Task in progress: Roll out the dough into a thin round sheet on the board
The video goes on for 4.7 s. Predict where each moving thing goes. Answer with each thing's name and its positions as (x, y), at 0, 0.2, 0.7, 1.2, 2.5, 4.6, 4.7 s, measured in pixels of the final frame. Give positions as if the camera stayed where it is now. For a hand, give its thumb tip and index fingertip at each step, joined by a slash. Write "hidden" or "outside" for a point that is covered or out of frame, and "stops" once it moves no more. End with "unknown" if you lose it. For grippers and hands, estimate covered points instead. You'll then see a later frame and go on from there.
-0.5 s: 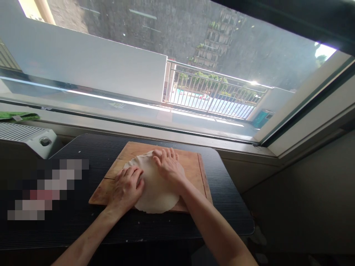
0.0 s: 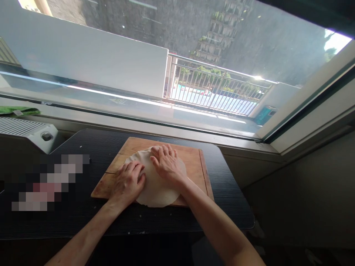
wooden rolling pin: (180, 176) (182, 173) (187, 167) (184, 169) (178, 150) (175, 164) (175, 165)
left hand: (143, 171)/(144, 167) (143, 171)/(144, 167) (143, 172)/(145, 167) (143, 172)/(145, 167) (148, 147)/(148, 150) (138, 163)/(140, 162) (138, 163)/(139, 162)

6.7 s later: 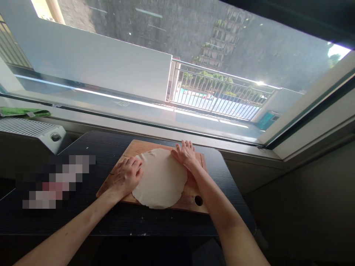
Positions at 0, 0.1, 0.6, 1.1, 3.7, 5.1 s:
flat sheet of dough: (158, 179) (158, 179) (158, 179) (158, 177) (162, 166) (154, 176)
wooden rolling pin: (196, 172) (192, 181) (189, 181) (196, 175) (198, 172) hidden
left hand: (141, 167)/(143, 165) (142, 167)/(142, 166) (141, 167)/(142, 166) (141, 167)/(142, 165) (142, 177)/(146, 178) (151, 180)/(152, 174)
right hand: (175, 146)/(179, 141) (161, 157)/(166, 149) (160, 155)/(166, 146) (169, 151)/(176, 143) (181, 164)/(181, 157) unknown

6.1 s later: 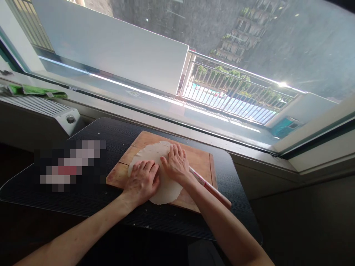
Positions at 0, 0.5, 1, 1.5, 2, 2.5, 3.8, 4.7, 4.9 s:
wooden rolling pin: (197, 177) (200, 170) (202, 165) (202, 163) (206, 158) (216, 166) (209, 186) (204, 169) (200, 173)
left hand: (157, 173)/(159, 167) (156, 173)/(158, 168) (156, 173)/(158, 168) (155, 172)/(158, 168) (188, 168)/(187, 167) (190, 179)/(187, 179) (180, 191)/(183, 191) (160, 173)/(163, 169) (160, 173)/(163, 168)
right hand: (164, 152)/(172, 142) (168, 147)/(174, 140) (172, 144)/(179, 139) (177, 142)/(181, 140) (198, 153)/(197, 150) (206, 166)/(204, 161) (194, 178)/(194, 179) (189, 147)/(188, 149) (183, 150)/(185, 148)

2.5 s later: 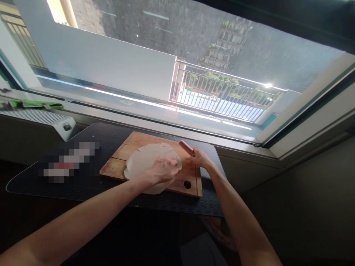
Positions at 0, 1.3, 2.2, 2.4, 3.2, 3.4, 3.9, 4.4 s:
wooden rolling pin: (200, 157) (194, 173) (189, 160) (187, 164) (183, 166) (189, 157) (187, 159) hidden
left hand: (175, 167)/(173, 168) (166, 177)/(170, 178) (149, 164)/(152, 161) stops
right hand: (191, 157)/(190, 154) (181, 167)/(181, 169) (175, 142)/(176, 145) (170, 145)/(173, 144) (163, 149)/(170, 142) (173, 140)/(177, 142) (174, 140)/(176, 143) unknown

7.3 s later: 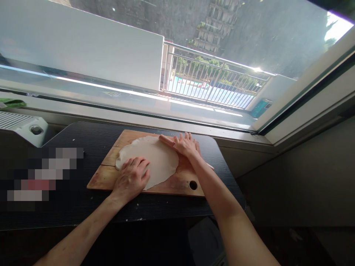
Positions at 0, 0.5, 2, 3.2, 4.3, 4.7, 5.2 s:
flat sheet of dough: (149, 160) (149, 161) (150, 160) (148, 160) (149, 160) (150, 162) (136, 154)
wooden rolling pin: (186, 153) (187, 153) (187, 150) (187, 159) (187, 157) (188, 147) (194, 151)
left hand: (148, 169)/(150, 163) (148, 168)/(150, 163) (149, 169)/(151, 162) (149, 169)/(151, 163) (149, 169)/(151, 163) (127, 152)/(122, 152) (123, 143)/(122, 138)
right hand: (170, 141)/(174, 139) (173, 139)/(175, 138) (168, 131)/(171, 132) (163, 144)/(165, 143) (161, 143)/(166, 137) (178, 141)/(177, 143) (191, 155)/(185, 149)

